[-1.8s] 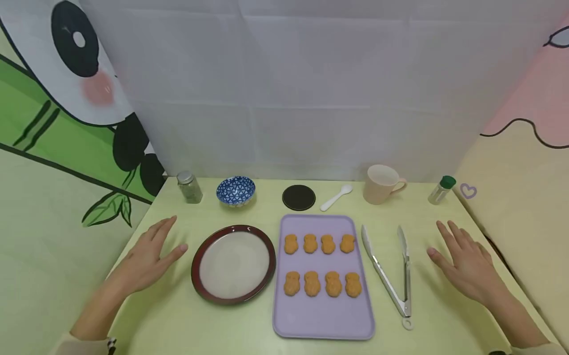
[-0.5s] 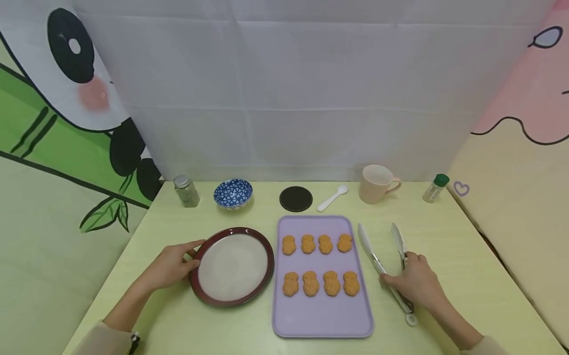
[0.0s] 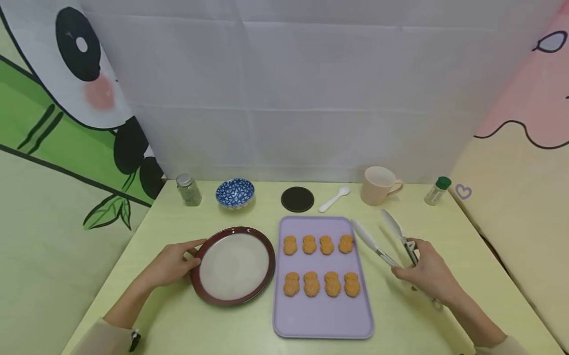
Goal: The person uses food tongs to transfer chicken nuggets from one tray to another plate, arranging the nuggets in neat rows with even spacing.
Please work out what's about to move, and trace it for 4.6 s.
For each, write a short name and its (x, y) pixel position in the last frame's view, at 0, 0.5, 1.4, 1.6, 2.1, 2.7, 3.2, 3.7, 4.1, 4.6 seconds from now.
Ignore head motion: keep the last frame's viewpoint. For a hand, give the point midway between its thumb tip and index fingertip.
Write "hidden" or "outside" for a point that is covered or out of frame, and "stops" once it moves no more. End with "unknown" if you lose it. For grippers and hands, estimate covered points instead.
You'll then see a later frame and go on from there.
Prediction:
metal food tongs: (397, 258) (353, 242) (330, 237) (329, 238) (315, 230) (258, 241) (251, 242) (269, 236) (326, 231) (351, 237)
chicken nugget: (290, 246) (290, 246) (290, 246) (290, 244) (272, 237) (220, 245) (215, 248) stops
right hand: (389, 253) (352, 243) (323, 233) (323, 235) (307, 230) (251, 240) (247, 243) (260, 234) (315, 229) (343, 234)

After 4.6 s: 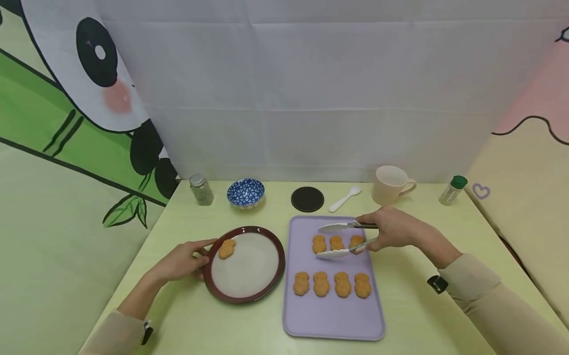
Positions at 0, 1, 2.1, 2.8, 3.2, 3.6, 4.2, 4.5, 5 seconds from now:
metal food tongs: (361, 238) (318, 235) (279, 241) (344, 235) (378, 240) (379, 241) (342, 234) (302, 238) (290, 241)
chicken nugget: (319, 244) (274, 239) (241, 247) stops
chicken nugget: (336, 244) (336, 244) (336, 244) (336, 244) (336, 244) (339, 245) (299, 236) (262, 242) (255, 245)
right hand: (353, 234) (309, 233) (270, 239) (334, 234) (370, 236) (372, 238) (334, 234) (296, 238) (286, 242)

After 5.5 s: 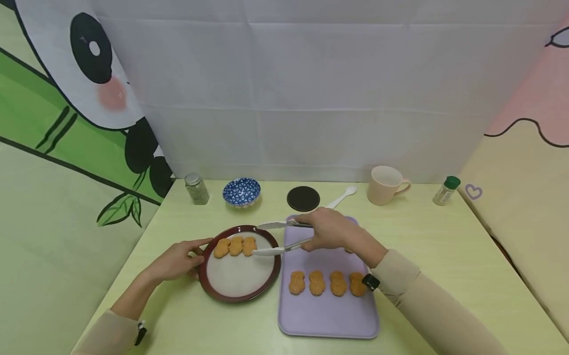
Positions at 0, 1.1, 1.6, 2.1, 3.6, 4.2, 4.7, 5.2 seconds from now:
metal food tongs: (298, 235) (392, 243) (384, 238) (317, 231) (340, 261) (345, 275) (327, 263) (264, 263)
chicken nugget: (349, 250) (350, 242) (339, 238) (275, 238) (261, 244) stops
chicken nugget: (297, 282) (297, 282) (297, 282) (297, 282) (297, 282) (297, 280) (277, 269) (221, 273)
right hand: (290, 235) (388, 241) (376, 237) (310, 232) (330, 258) (336, 273) (316, 262) (260, 263)

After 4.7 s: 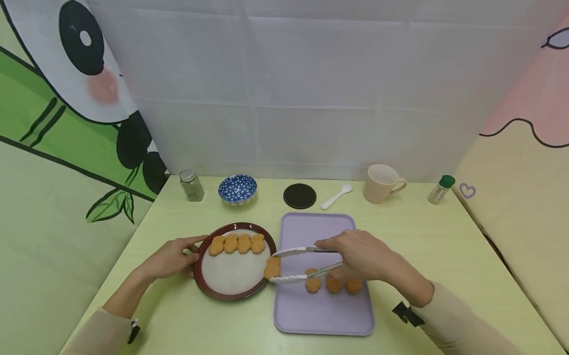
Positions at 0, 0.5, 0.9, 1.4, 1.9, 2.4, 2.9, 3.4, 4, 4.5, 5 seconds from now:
metal food tongs: (324, 261) (260, 261) (250, 261) (274, 260) (350, 266) (364, 275) (355, 270) (285, 260) (268, 262) (296, 253) (368, 264)
chicken nugget: (273, 267) (216, 271) (210, 270) stops
chicken nugget: (313, 282) (313, 282) (313, 282) (313, 282) (313, 282) (312, 279) (303, 274) (238, 268) (226, 268) stops
right hand: (313, 260) (256, 261) (244, 260) (265, 259) (337, 265) (355, 273) (343, 269) (277, 259) (263, 260) (287, 252) (357, 261)

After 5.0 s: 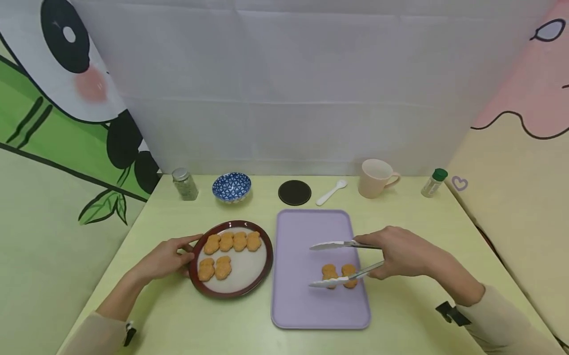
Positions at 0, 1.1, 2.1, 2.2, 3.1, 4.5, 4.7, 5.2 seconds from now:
metal food tongs: (363, 259) (357, 258) (280, 260) (280, 260) (370, 263) (329, 255) (308, 254) (293, 257)
chicken nugget: (330, 275) (307, 262) (239, 266) stops
chicken nugget: (349, 276) (349, 276) (349, 276) (349, 276) (349, 276) (284, 259) (264, 261) (254, 264)
right hand: (352, 257) (349, 256) (273, 259) (273, 259) (360, 261) (324, 255) (302, 253) (289, 259)

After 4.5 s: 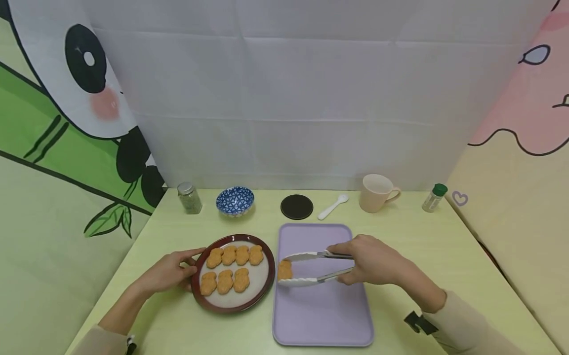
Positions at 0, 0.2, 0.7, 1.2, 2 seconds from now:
metal food tongs: (331, 266) (310, 265) (294, 268) (297, 269) (361, 250)
chicken nugget: (285, 270) (266, 272) (256, 276) stops
right hand: (326, 266) (304, 264) (291, 270) (292, 268) (355, 249)

